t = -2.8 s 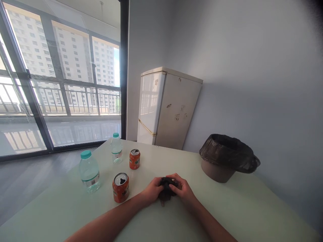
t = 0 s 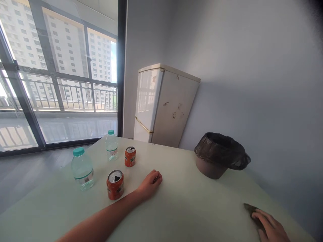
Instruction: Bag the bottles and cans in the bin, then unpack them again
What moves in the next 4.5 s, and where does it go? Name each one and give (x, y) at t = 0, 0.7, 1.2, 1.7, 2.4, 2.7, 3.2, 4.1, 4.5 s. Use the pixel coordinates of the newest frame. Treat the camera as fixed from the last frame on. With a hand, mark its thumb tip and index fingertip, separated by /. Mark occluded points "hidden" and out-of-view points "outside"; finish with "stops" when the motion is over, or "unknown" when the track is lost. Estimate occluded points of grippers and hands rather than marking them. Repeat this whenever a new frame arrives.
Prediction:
crumpled black plastic bag: (258, 220) (260, 217) (266, 220) stops
small brown waste bin: (214, 161) (214, 161) (215, 162) (212, 167) (170, 168) stops
black bin liner bag: (222, 149) (222, 149) (222, 149) (218, 152) (173, 156) stops
left hand: (161, 178)/(161, 182) (162, 180)/(163, 186) (162, 180)/(163, 186) (162, 176)/(163, 182) (147, 163)/(152, 160) (151, 164)/(156, 163) (154, 167)/(157, 165) stops
right hand: (259, 223)/(252, 216) (256, 209)/(257, 200) (215, 143)/(218, 144) (213, 148)/(215, 145) (176, 162)/(180, 166) (168, 167)/(174, 166) (167, 166)/(173, 166) stops

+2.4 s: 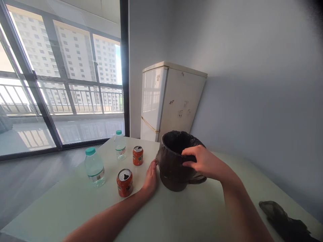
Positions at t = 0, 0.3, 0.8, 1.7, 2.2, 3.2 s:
left hand: (154, 163)/(159, 159) (158, 163)/(163, 162) (161, 166)/(164, 164) stops
right hand: (184, 162)/(188, 165) (176, 166)/(182, 165) (175, 166)/(180, 166) (175, 166)/(179, 164) stops

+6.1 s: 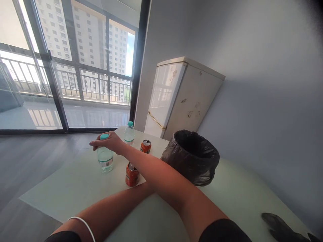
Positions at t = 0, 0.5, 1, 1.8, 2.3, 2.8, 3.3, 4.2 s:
clear bottle with teal cap: (105, 155) (101, 155) (184, 116) (213, 143) (199, 145) (197, 146) (195, 150) (198, 154)
right hand: (86, 146)/(95, 146) (77, 147)/(87, 150) (201, 85)/(190, 103) (220, 125)/(213, 133) (193, 137)/(198, 138) (198, 143)/(195, 139) (196, 144)/(197, 147) (207, 138)/(204, 136)

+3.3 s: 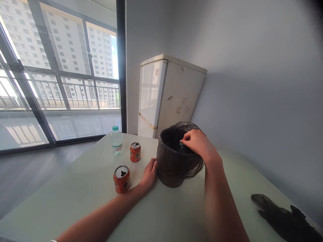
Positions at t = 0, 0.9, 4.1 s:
clear bottle with teal cap: (117, 142) (117, 142) (177, 146)
right hand: (182, 141)/(183, 144) (192, 134)/(190, 132) (181, 137)/(180, 137)

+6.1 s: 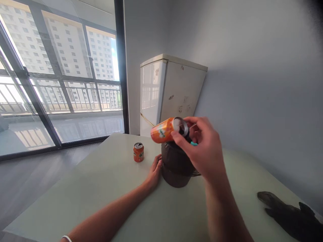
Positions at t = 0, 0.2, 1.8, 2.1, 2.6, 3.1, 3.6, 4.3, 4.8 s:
black bin liner bag: (179, 156) (179, 156) (179, 156) (179, 156) (179, 156) (179, 156) (190, 149) (201, 140) (205, 139)
orange soda can: (169, 130) (187, 128) hidden hidden hidden hidden hidden hidden hidden
orange soda can: (138, 153) (138, 153) (135, 158) (153, 140) (187, 137) (172, 144) (172, 144) hidden hidden
right hand: (175, 132)/(181, 124) (190, 126)/(197, 120) (133, 154)/(130, 151) (161, 146)/(160, 129) (186, 129)/(188, 120) (210, 131)/(212, 133) (207, 138)/(208, 143) (229, 120)/(228, 125) (243, 123)/(240, 126)

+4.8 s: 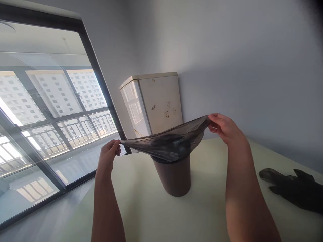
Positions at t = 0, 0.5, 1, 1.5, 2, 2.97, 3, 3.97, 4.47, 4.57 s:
black bin liner bag: (171, 145) (172, 144) (168, 142) (166, 149) (166, 148) (164, 148) (165, 147) (165, 151) stops
left hand: (120, 141)/(121, 144) (137, 157)/(138, 148) (122, 135)/(130, 131) (126, 131)/(131, 142) (149, 135)/(151, 129) unknown
right hand: (209, 116)/(209, 119) (197, 140)/(192, 134) (196, 122)/(192, 127) (192, 127)/(195, 133) (170, 128)/(168, 136) (178, 117)/(179, 122) (178, 116)/(180, 121) (165, 140)/(171, 147) (161, 134)/(166, 140) (159, 136)/(163, 142)

